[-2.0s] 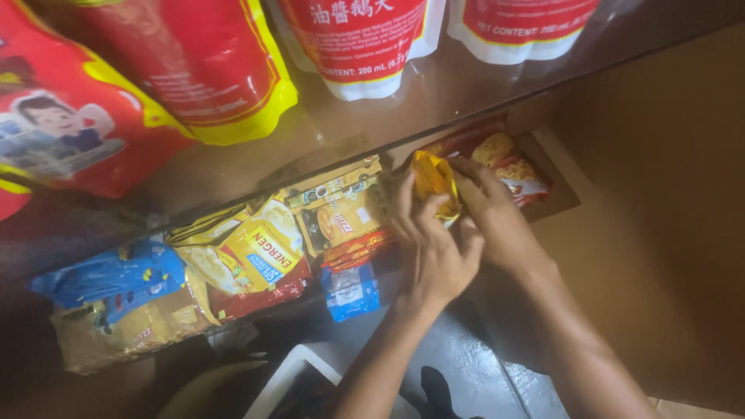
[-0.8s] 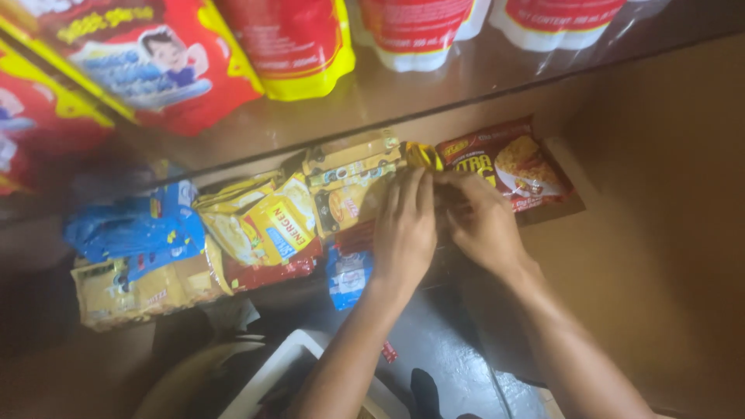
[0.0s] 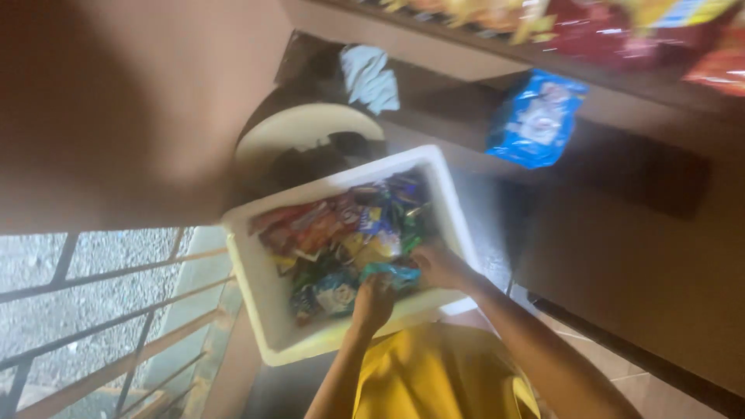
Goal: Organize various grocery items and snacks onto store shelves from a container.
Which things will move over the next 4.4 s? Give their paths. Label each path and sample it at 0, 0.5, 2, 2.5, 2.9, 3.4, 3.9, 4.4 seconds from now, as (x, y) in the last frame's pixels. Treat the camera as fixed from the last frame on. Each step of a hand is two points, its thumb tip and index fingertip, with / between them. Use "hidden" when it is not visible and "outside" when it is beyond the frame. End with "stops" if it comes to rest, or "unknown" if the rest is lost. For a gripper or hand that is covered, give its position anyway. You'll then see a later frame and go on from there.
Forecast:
yellow and maroon seasoning packet: (375, 248) (363, 251) (251, 90) hidden hidden hidden hidden (466, 198)
left hand: (399, 287)/(390, 271) (348, 262)/(348, 252) (107, 124)/(167, 71) unknown
right hand: (419, 262)/(413, 258) (390, 249)/(389, 240) (359, 58)/outside unknown

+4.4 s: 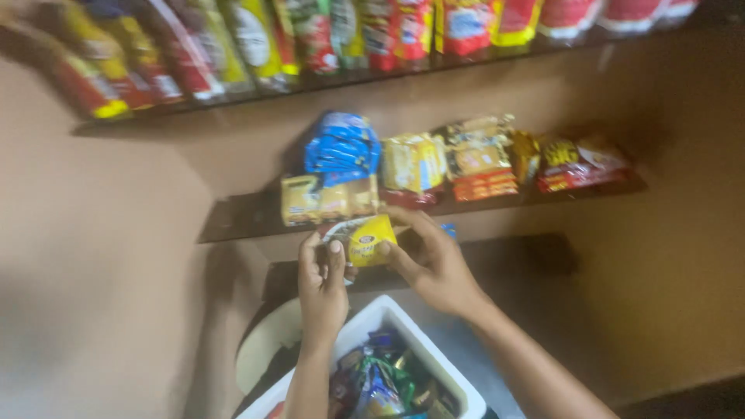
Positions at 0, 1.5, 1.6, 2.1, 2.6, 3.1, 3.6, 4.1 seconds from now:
yellow and maroon seasoning packet: (359, 242) (572, 147) (569, 146) (582, 149) stops
yellow Magic Sarap sachets: hidden hidden hidden hidden hidden outside (372, 407) (317, 289)
left hand: (339, 246)/(339, 233) (569, 160)/(565, 139) (572, 163)/(561, 141) (556, 198)/(557, 175) (400, 395)/(399, 390) outside (360, 414)/(351, 402) (306, 300)/(318, 287)
right hand: (383, 249)/(383, 213) (594, 161)/(596, 142) (596, 165)/(594, 148) (582, 167)/(573, 153) (413, 364)/(406, 362) (402, 411)/(399, 402) (382, 411)/(387, 398) (347, 297)/(338, 275)

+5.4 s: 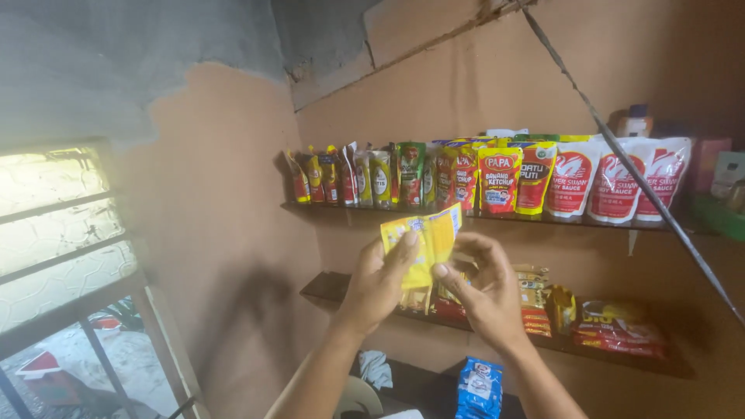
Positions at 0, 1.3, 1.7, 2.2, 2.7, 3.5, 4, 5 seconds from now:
yellow Magic Sarap sachets: (421, 244) (354, 233) (429, 274) (592, 317) (619, 307) (606, 297) hidden hidden
left hand: (410, 237)/(429, 234) (347, 244)/(359, 236) (422, 253)/(420, 232) (579, 315)/(572, 282) (618, 323)/(610, 302) (552, 394)/(550, 380) outside outside
right hand: (440, 271)/(457, 238) (353, 292)/(347, 265) (436, 293)/(436, 270) (619, 328)/(624, 316) (631, 323)/(632, 309) (555, 347)/(549, 341) outside outside

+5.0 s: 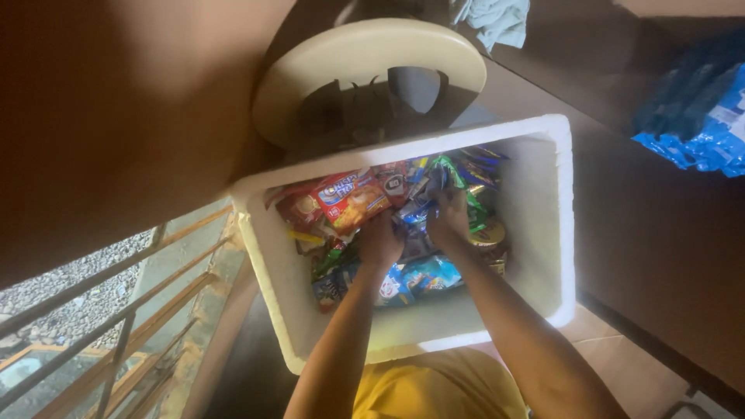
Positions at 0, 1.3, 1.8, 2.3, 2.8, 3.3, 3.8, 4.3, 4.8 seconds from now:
strip of blue Nestea sachets: (416, 223) outside hidden hidden hidden hidden hidden hidden hidden
left hand: (403, 227)/(391, 208) outside/(618, 418) unknown
right hand: (435, 209)/(432, 191) outside unknown

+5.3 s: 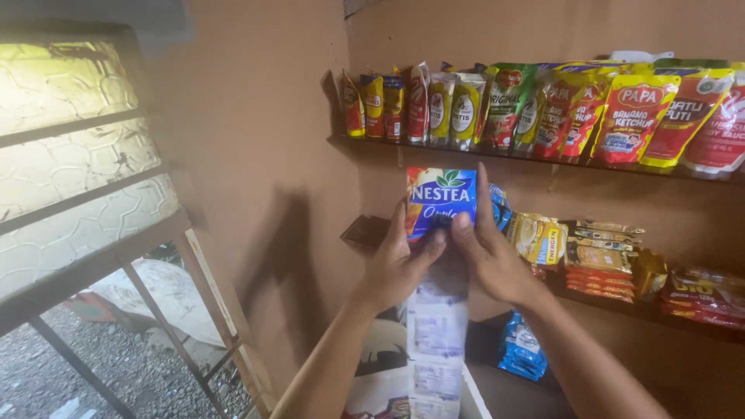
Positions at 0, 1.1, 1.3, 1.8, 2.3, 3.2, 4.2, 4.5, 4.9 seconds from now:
strip of blue Nestea sachets: (440, 233) (512, 235) (502, 238) (456, 228) (427, 250) (400, 258) (406, 257) (394, 268) (403, 251)
left hand: (442, 235)/(427, 190) (489, 246)/(500, 232) (497, 236)/(488, 213) (456, 235)/(439, 207) (416, 258)/(425, 244) (377, 273)/(360, 280) (370, 281)/(395, 268) (391, 262)/(396, 245) (396, 268)/(390, 238)
right hand: (460, 218)/(483, 168) (534, 209)/(527, 194) (540, 213)/(517, 201) (475, 235)/(474, 192) (458, 239)/(441, 222) (425, 243)/(412, 216) (426, 246)/(420, 222) (431, 265)/(411, 220) (408, 270)/(415, 212)

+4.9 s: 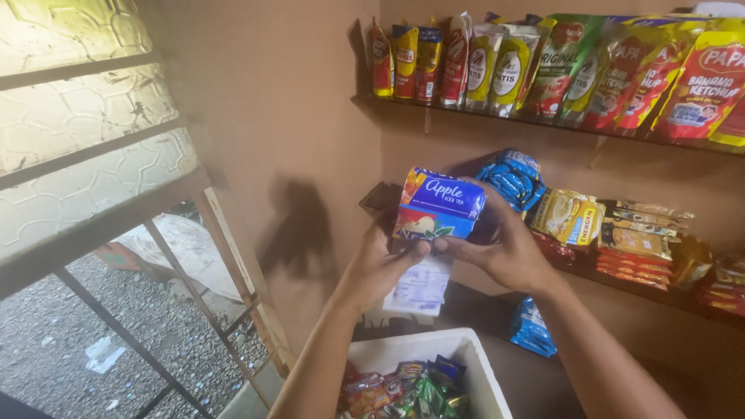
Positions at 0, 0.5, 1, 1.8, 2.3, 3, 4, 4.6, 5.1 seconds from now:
strip of blue Nestea sachets: (435, 227) (423, 239) (437, 223) (551, 277) (705, 302) (729, 236) hidden hidden hidden
left hand: (428, 244)/(421, 211) (416, 251)/(422, 233) (381, 229)/(407, 228) (559, 266)/(535, 229) (670, 269)/(676, 299) (719, 264)/(716, 230) (523, 348)/(520, 339) outside outside
right hand: (440, 247)/(452, 185) (455, 245)/(431, 234) (438, 254)/(458, 202) (570, 284)/(567, 261) (715, 308)/(721, 288) outside (538, 337)/(529, 327) outside outside

